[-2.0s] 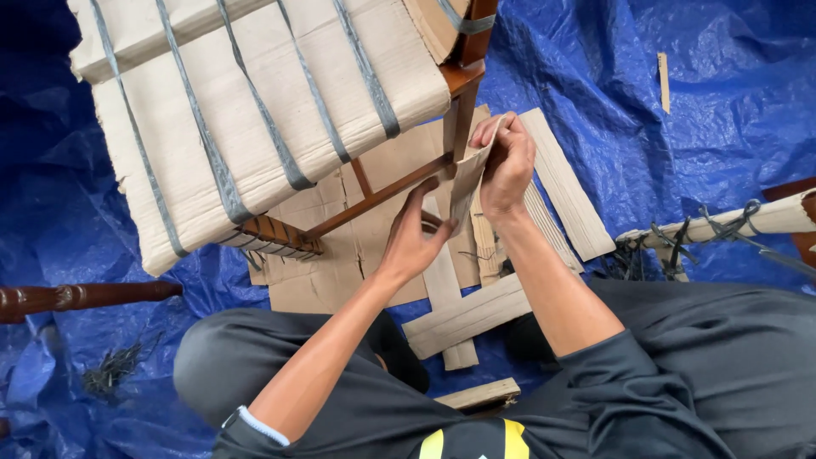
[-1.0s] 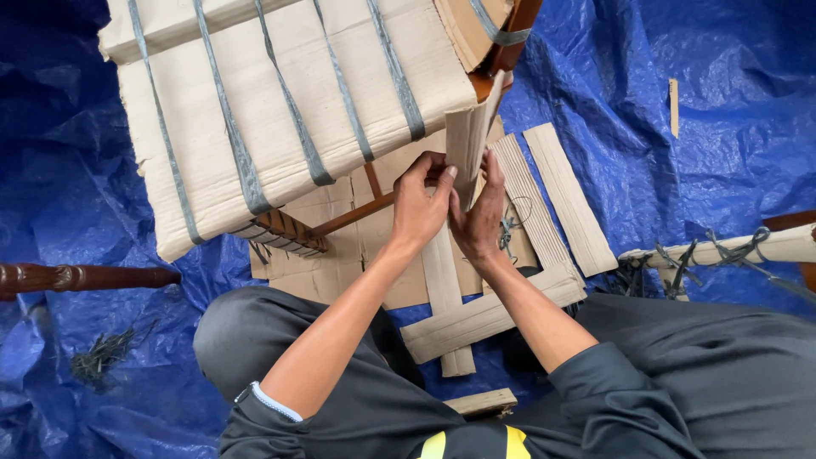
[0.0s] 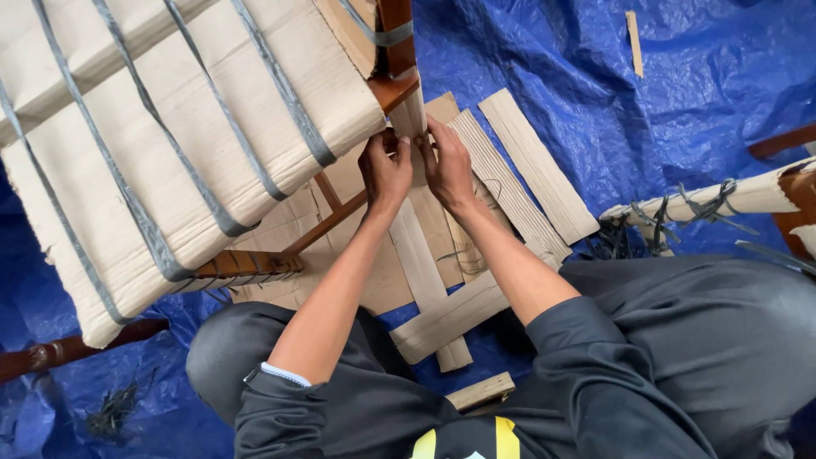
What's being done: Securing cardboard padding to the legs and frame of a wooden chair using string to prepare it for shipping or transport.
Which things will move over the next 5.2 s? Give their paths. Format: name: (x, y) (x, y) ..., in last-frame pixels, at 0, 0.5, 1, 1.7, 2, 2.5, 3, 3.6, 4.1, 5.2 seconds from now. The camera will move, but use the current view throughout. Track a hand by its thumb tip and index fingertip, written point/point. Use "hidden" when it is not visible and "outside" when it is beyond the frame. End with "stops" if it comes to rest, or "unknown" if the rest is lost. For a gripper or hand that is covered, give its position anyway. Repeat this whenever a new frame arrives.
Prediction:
folded cardboard strip: (411, 130) (412, 129) (413, 129) (419, 136) (418, 139) (422, 135) (419, 142) (418, 150) (418, 150) (410, 138)
short gray tying string: hidden hidden (475, 167) (463, 149) (468, 170) (434, 124) (425, 128) (416, 129) (416, 130) (408, 124)
small tangle of gray strings: (469, 215) (469, 215) (469, 187) (490, 106) (508, 92) (499, 101) stops
left hand: (409, 135)/(399, 133) (418, 130)/(393, 131) (418, 130)/(390, 127) (416, 137)/(391, 138) (413, 138)/(390, 141) (413, 137)/(396, 142) (417, 137)/(398, 132) (391, 139)/(390, 124) (391, 131)/(390, 121) (400, 123)/(406, 137)
right hand: (421, 143)/(424, 114) (487, 159)/(489, 154) (488, 142)/(482, 136) (488, 105)/(489, 89) (465, 103)/(459, 89) (460, 106)/(457, 107) (445, 109)/(443, 96) (400, 129)/(406, 100) (399, 130)/(402, 100) (425, 127)/(414, 109)

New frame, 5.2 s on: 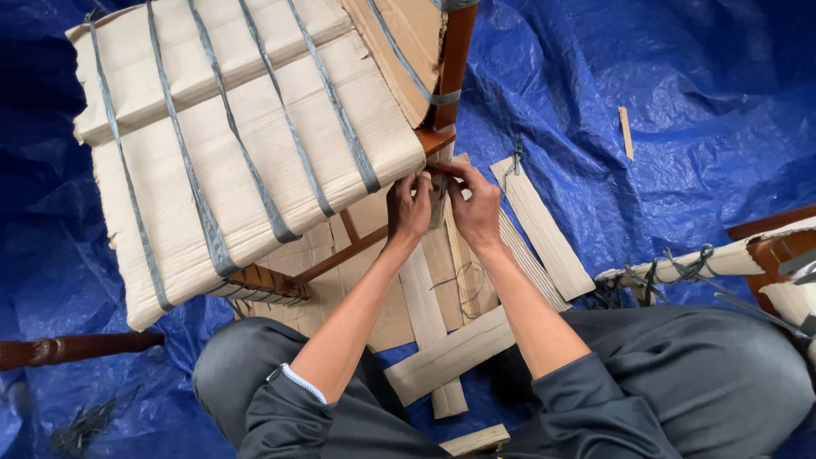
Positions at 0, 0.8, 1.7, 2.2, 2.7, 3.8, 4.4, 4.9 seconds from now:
left hand: (425, 173)/(428, 185) (446, 195)/(440, 199) (426, 185)/(430, 169) (436, 184)/(431, 177) (430, 176)/(429, 179) (406, 170)/(411, 166) (415, 171)/(421, 174) (431, 174)/(430, 179)
right hand: (451, 179)/(443, 163) (438, 185)/(433, 169) (442, 190)/(434, 178) (445, 191)/(440, 181) (443, 187)/(444, 180) (464, 164)/(483, 151) (450, 168)/(450, 178) (447, 175)/(440, 182)

